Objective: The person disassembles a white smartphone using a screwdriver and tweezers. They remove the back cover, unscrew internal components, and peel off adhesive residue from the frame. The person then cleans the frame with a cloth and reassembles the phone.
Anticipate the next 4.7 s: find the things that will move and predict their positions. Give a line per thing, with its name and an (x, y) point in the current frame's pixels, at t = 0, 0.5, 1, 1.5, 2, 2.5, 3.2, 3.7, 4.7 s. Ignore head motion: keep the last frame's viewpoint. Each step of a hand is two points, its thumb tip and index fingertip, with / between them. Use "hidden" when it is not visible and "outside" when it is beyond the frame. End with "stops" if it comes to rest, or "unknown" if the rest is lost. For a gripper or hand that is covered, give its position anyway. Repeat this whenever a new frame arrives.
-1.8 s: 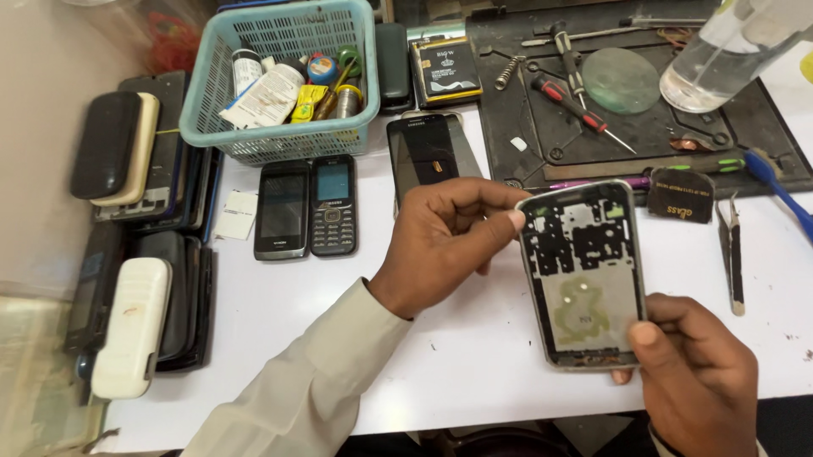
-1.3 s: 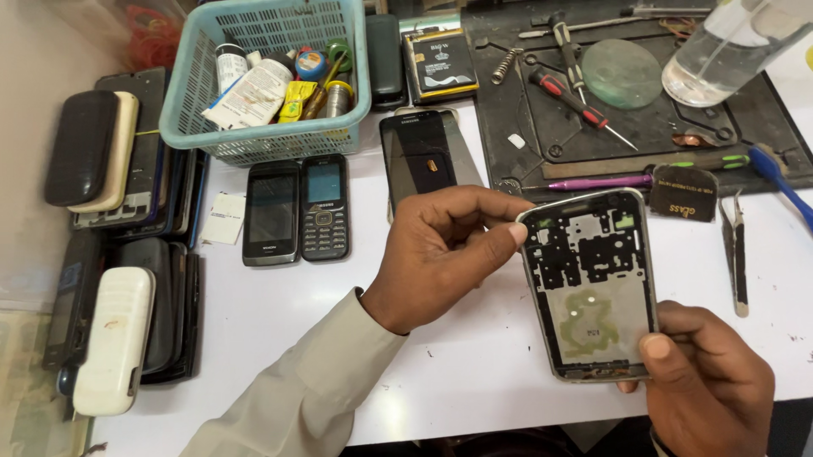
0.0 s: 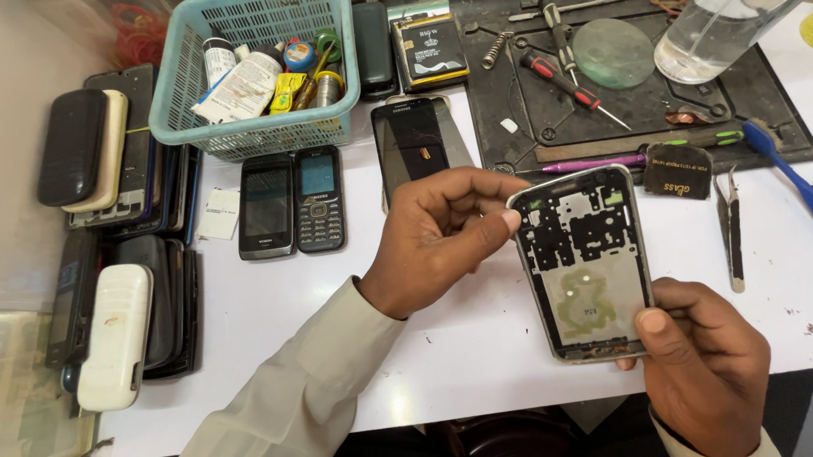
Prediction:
white smartphone frame: (582, 264) (538, 210) (523, 185) (523, 209) (524, 212) (530, 211) (538, 205) (537, 207) (545, 207)
left hand: (511, 220)/(526, 192) (528, 221)/(522, 181) (492, 194)/(505, 160) (490, 228)/(503, 185) (492, 230)/(504, 188) (498, 233)/(514, 189) (477, 188)/(487, 166) (479, 189)/(487, 166) (472, 186)/(489, 164)
right hand: (655, 316)/(633, 299) (554, 283)/(566, 253) (609, 117)/(572, 140) (591, 171)/(570, 185) (593, 173)/(574, 188) (601, 173)/(584, 194) (605, 167)/(588, 188) (605, 170)/(587, 188) (612, 158)/(594, 185)

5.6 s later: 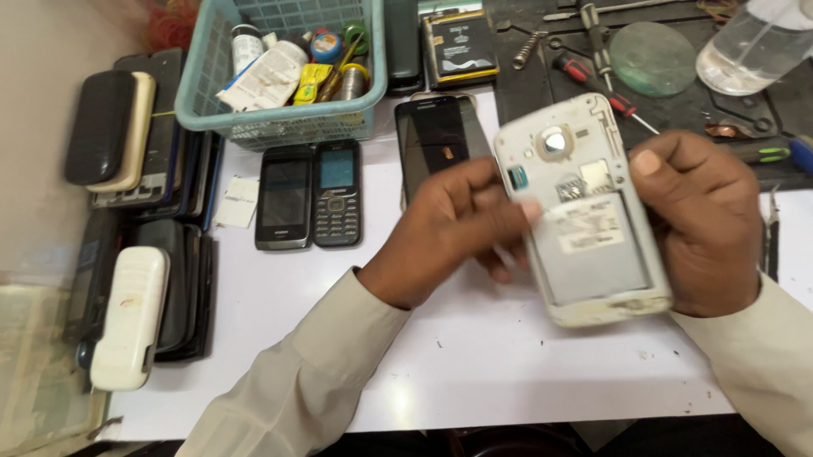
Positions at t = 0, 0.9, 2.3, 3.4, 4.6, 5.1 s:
white smartphone frame: (581, 211) (492, 142) (483, 161) (509, 142) (535, 142) (547, 138)
left hand: (525, 214)/(537, 191) (472, 169)/(486, 125) (484, 197)/(485, 173) (466, 173)/(483, 162) (487, 174)/(505, 161) (498, 171)/(514, 156)
right hand: (649, 161)/(623, 179) (648, 130)/(613, 157) (547, 185)/(539, 180) (591, 172)/(541, 200) (615, 165)/(564, 196) (630, 158)/(582, 192)

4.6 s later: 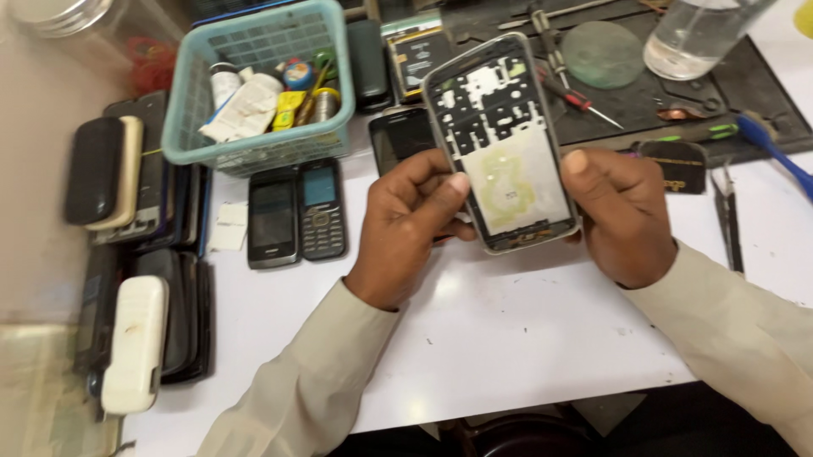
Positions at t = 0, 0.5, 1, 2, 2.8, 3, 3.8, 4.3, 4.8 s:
white smartphone frame: (502, 145) (513, 140) (522, 133) (526, 135) (517, 140) (516, 144) (510, 152) (510, 155) (519, 154)
left hand: (460, 180)/(476, 166) (471, 175)/(485, 159) (480, 172)/(493, 154) (481, 175)/(491, 149) (476, 184)/(491, 164) (473, 185)/(489, 166) (470, 187)/(485, 174) (468, 188)/(485, 173) (472, 188)/(492, 171)
right hand: (578, 159)/(537, 193) (592, 151)/(554, 188) (595, 145)/(567, 192) (601, 143)/(565, 179) (602, 154)/(562, 188) (599, 154)/(558, 187) (591, 157)/(548, 193) (592, 160)/(559, 207) (600, 165)/(564, 196)

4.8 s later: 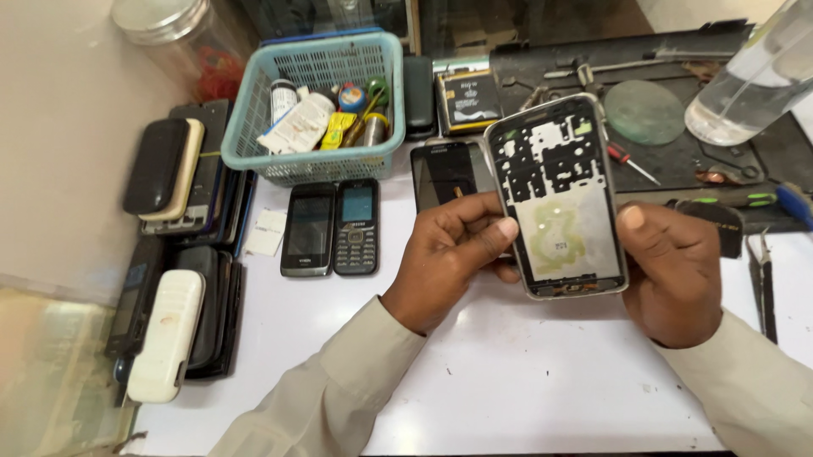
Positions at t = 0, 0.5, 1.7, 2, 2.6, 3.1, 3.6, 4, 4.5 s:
white smartphone frame: (558, 197) (591, 222) (584, 224) (586, 222) (504, 179) (506, 179) (501, 177) (506, 177) (481, 211)
left hand: (508, 224)/(528, 209) (530, 246)/(555, 232) (529, 252)/(552, 237) (529, 249)/(552, 234) (500, 214)/(503, 197) (512, 224)/(507, 208) (508, 220)/(506, 202) (510, 225)/(506, 209) (550, 271)/(556, 248)
right hand: (638, 217)/(597, 242) (672, 244)/(615, 250) (668, 239)/(598, 249) (672, 241)/(606, 257) (559, 267)/(572, 249) (558, 265)/(568, 256) (561, 262)/(564, 250) (563, 264)/(572, 248) (561, 266)/(565, 240)

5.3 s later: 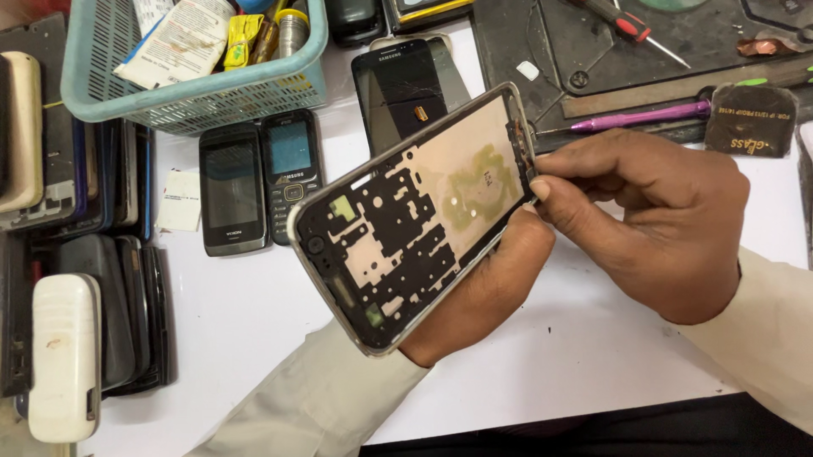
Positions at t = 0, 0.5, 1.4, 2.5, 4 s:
white smartphone frame: (419, 213) (430, 217) (375, 160) (440, 133) (451, 142)
curved metal tweezers: (807, 203) (807, 203) (807, 203) outside (665, 323)
left hand: (537, 208)/(552, 199) (550, 216)/(562, 211) (486, 203)/(462, 77) (509, 210)/(540, 79) (543, 188)/(567, 180)
right hand: (547, 189)/(551, 163) (542, 186)/(555, 166) outside outside/(759, 194) (608, 287)/(621, 257)

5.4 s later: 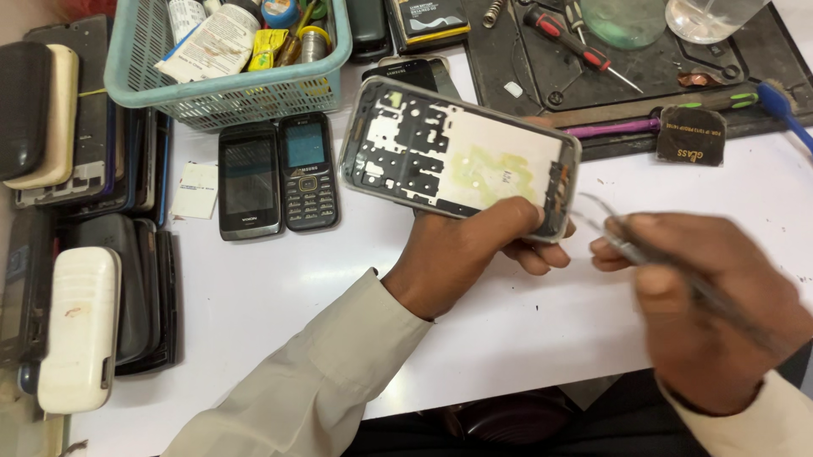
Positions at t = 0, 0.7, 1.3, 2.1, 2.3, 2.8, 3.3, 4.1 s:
white smartphone frame: (460, 159) (475, 173) (476, 175) (477, 172) (479, 171) (478, 175) stops
curved metal tweezers: (686, 273) (715, 267) (671, 308) (710, 292) (724, 277) (725, 259) (724, 251) (716, 250)
left hand: (529, 207)/(554, 179) (531, 250)/(573, 151) (534, 245)/(568, 153) (534, 246)/(567, 143) (534, 253)/(574, 150) (524, 257)/(571, 159) (526, 260)/(574, 161) (513, 258)/(567, 175)
right hand: (600, 260)/(587, 205) (722, 267)/(690, 232) (619, 294)/(657, 256) (705, 277)/(684, 240) (716, 266)/(695, 217) (722, 240)/(689, 223) (725, 240)/(685, 221) (705, 233)/(669, 222)

